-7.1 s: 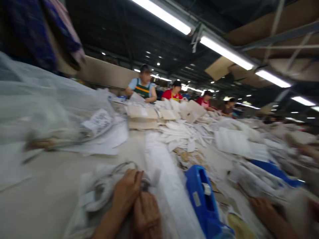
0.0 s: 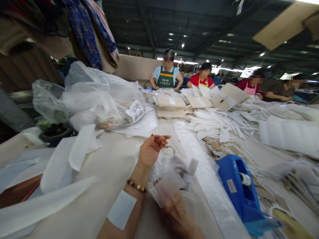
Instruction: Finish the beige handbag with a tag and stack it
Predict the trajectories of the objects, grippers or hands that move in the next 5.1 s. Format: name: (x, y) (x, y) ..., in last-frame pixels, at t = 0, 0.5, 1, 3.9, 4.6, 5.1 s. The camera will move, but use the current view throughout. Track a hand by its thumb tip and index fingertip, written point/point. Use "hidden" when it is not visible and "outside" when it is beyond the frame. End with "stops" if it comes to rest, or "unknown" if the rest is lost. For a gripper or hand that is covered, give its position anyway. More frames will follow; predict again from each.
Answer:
translucent white wrapping sheet: (167, 187) (161, 185) (152, 220) (162, 212) (162, 212) hidden
translucent white wrapping strip: hidden hidden hidden outside outside (166, 215)
left hand: (154, 133)/(164, 139) (148, 222)/(155, 204) (146, 220)/(158, 205) outside/(169, 192) (164, 236)/(169, 194) (162, 227)/(168, 198)
right hand: (163, 201)/(152, 196) (163, 199)/(154, 203) (163, 228)/(149, 219) outside outside (165, 199)/(166, 200)

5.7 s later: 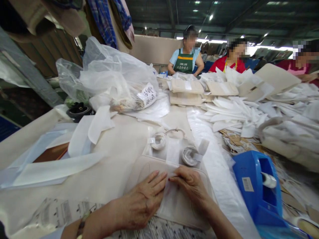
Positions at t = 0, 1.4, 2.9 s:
left hand: (161, 206)/(166, 197) (169, 199)/(175, 189) (172, 201)/(175, 187)
right hand: (171, 173)/(175, 183) (279, 201)/(281, 192) unknown

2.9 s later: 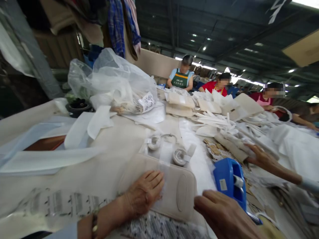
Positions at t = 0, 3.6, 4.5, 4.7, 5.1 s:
left hand: (163, 195)/(167, 182) (163, 195)/(166, 182) (163, 194)/(164, 181) (163, 195)/(165, 181) (160, 203)/(162, 188)

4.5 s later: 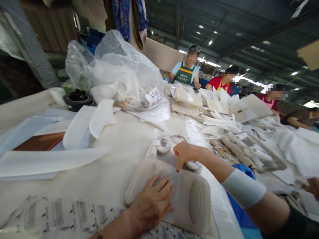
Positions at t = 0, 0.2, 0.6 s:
left hand: (175, 206)/(175, 189) (175, 207)/(176, 189) (171, 214)/(173, 197)
right hand: (178, 168)/(178, 159) (177, 159)/(176, 158) (182, 222)/(173, 213)

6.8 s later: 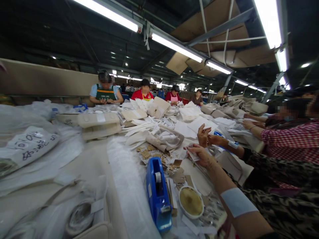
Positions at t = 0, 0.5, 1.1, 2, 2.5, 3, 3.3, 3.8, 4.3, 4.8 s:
brown hang tag with string: (192, 155) (194, 155) outside outside outside outside outside outside outside outside
right hand: (186, 146)/(187, 147) (187, 148)/(183, 141) outside/(111, 221) outside outside outside outside outside outside outside

